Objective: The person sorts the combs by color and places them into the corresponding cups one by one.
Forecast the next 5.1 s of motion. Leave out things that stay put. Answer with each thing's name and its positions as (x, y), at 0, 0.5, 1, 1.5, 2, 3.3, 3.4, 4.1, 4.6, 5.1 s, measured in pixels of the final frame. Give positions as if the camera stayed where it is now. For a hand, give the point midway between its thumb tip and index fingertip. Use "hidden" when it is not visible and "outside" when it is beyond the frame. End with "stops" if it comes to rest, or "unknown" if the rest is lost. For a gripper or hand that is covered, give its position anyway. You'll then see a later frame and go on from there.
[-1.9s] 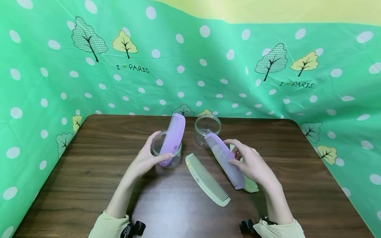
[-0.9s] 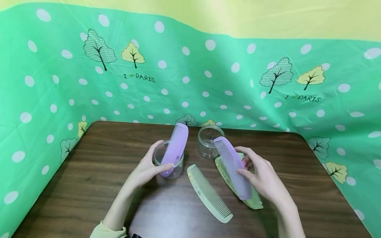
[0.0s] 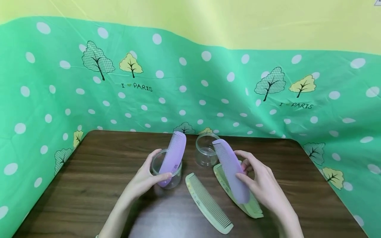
purple comb: (232, 171) (232, 166) (226, 156) (211, 142) (194, 132) (175, 141) (172, 145) (169, 154) stops
right hand: (242, 166) (243, 161) (240, 152) (225, 140) (206, 131) (186, 140) (185, 142) (186, 148) (196, 147) (211, 153)

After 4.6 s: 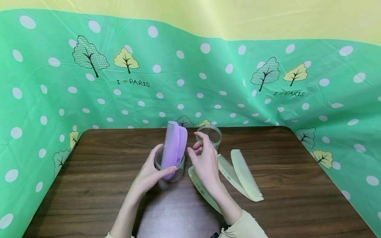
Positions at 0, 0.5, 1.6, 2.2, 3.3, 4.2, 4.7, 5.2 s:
purple comb: (170, 149) (171, 149) (169, 140) stops
light green comb: (202, 188) (202, 188) (202, 188) (202, 188) (202, 188) (202, 188) (211, 191) (209, 190)
clear plastic cup: (169, 164) (170, 164) (169, 153) (169, 150) stops
left hand: (175, 156) (174, 156) (170, 144) (174, 136) (216, 128) (214, 132) stops
right hand: (198, 141) (213, 145) (221, 151) (222, 155) (223, 159) (211, 180) (207, 190) (208, 191)

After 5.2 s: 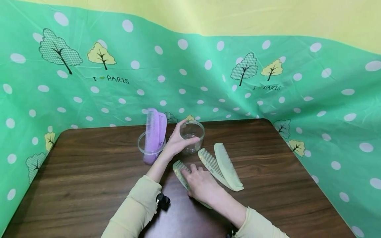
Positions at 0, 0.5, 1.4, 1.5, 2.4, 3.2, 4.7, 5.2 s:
light green comb: (192, 185) (194, 183) (202, 179) (202, 179) (218, 171) (223, 147) (206, 132) (202, 136)
clear plastic cup: (192, 138) (192, 139) (189, 144) (189, 144) (187, 148) (187, 154) (188, 165) (188, 165)
left hand: (198, 129) (198, 131) (195, 136) (194, 136) (193, 141) (194, 147) (196, 158) (196, 158)
right hand: (192, 185) (197, 184) (205, 177) (206, 176) (223, 164) (230, 138) (217, 132) (212, 134)

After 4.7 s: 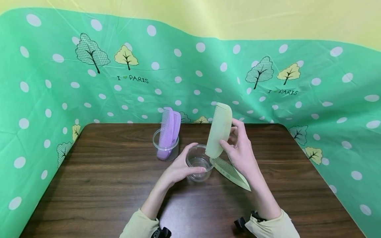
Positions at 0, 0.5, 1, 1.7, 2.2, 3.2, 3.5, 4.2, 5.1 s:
light green comb: (219, 130) (215, 135) (211, 137) (207, 143) (205, 147) (204, 155) stops
right hand: (229, 131) (225, 134) (221, 136) (217, 140) (217, 146) (226, 145) (233, 144) (245, 147) (244, 155)

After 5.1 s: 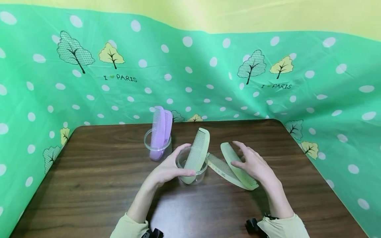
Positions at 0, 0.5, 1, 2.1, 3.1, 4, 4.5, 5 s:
light green comb: (238, 166) (237, 166) (236, 165) (239, 159) (243, 158) (243, 142) (244, 132) (243, 127)
right hand: (238, 153) (237, 157) (238, 162) (244, 160) (252, 156) (254, 137) (256, 131) (256, 129)

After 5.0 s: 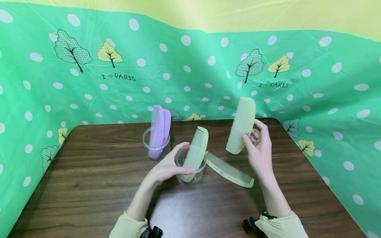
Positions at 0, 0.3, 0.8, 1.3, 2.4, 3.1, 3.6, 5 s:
light green comb: (241, 126) (238, 125) (226, 127) (210, 132) (197, 149) stops
right hand: (254, 127) (249, 128) (236, 130) (221, 134) (209, 151) (216, 151) (222, 156) (228, 169)

